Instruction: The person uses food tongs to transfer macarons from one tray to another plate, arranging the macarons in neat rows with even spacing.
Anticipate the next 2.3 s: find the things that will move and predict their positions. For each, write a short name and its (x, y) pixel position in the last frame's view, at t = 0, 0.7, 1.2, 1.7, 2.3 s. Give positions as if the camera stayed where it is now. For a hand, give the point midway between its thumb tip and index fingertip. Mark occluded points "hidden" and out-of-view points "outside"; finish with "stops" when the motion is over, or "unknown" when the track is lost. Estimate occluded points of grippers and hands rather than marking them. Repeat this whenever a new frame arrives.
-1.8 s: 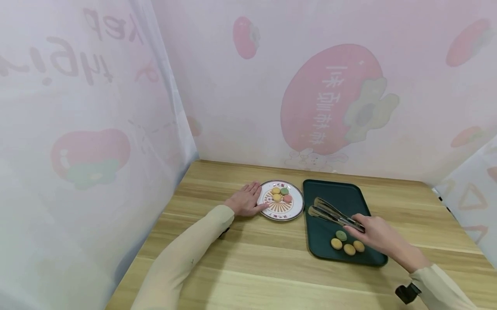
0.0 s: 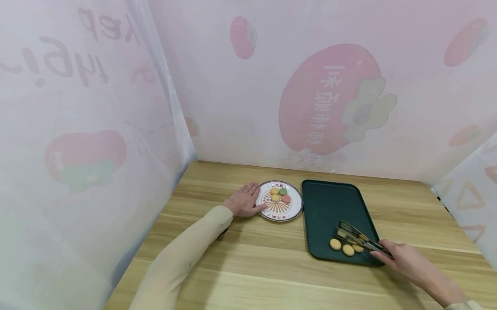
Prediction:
metal food tongs: hidden (357, 235) (344, 226) (329, 218) (308, 209)
green macaron: (342, 234) (339, 229) (327, 220) (312, 210) (294, 202)

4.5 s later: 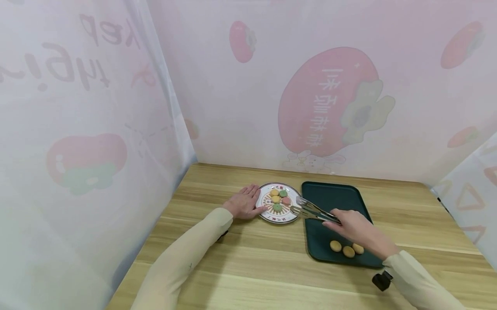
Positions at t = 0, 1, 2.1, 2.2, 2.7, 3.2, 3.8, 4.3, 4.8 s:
metal food tongs: (315, 212) (345, 229) (356, 247) (356, 247) (352, 241) (338, 227) (325, 212) (317, 207) (308, 204)
yellow macaron: (335, 246) (335, 246) (335, 246) (337, 242) (334, 233) (320, 220) (310, 207) (301, 201) (295, 199)
right hand: (321, 224) (351, 239) (364, 257) (363, 257) (363, 254) (348, 241) (335, 225) (324, 219) (316, 215)

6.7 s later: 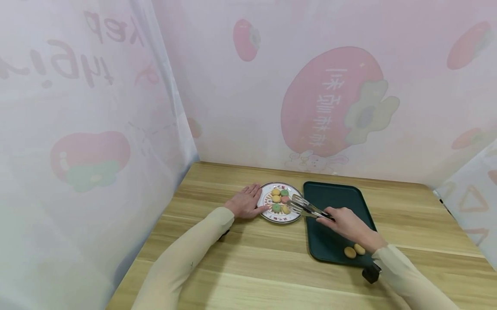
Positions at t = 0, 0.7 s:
metal food tongs: (310, 209) (332, 218)
right hand: (313, 220) (337, 226)

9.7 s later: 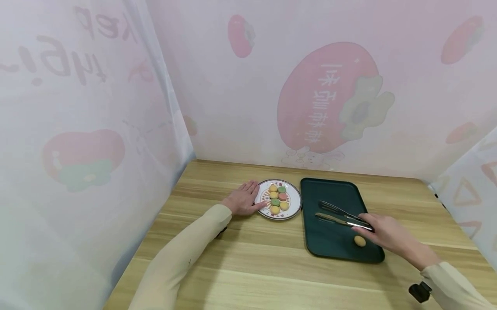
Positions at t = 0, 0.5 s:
metal food tongs: (343, 217) (356, 224)
right hand: (348, 226) (360, 233)

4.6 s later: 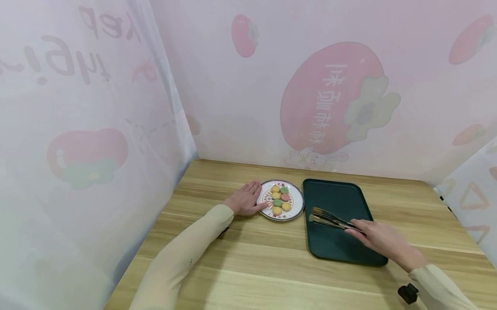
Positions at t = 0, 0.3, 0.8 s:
metal food tongs: (334, 220) (326, 218) (315, 215)
yellow macaron: (316, 214) (309, 213) (299, 211)
right hand: (341, 228) (334, 226) (323, 224)

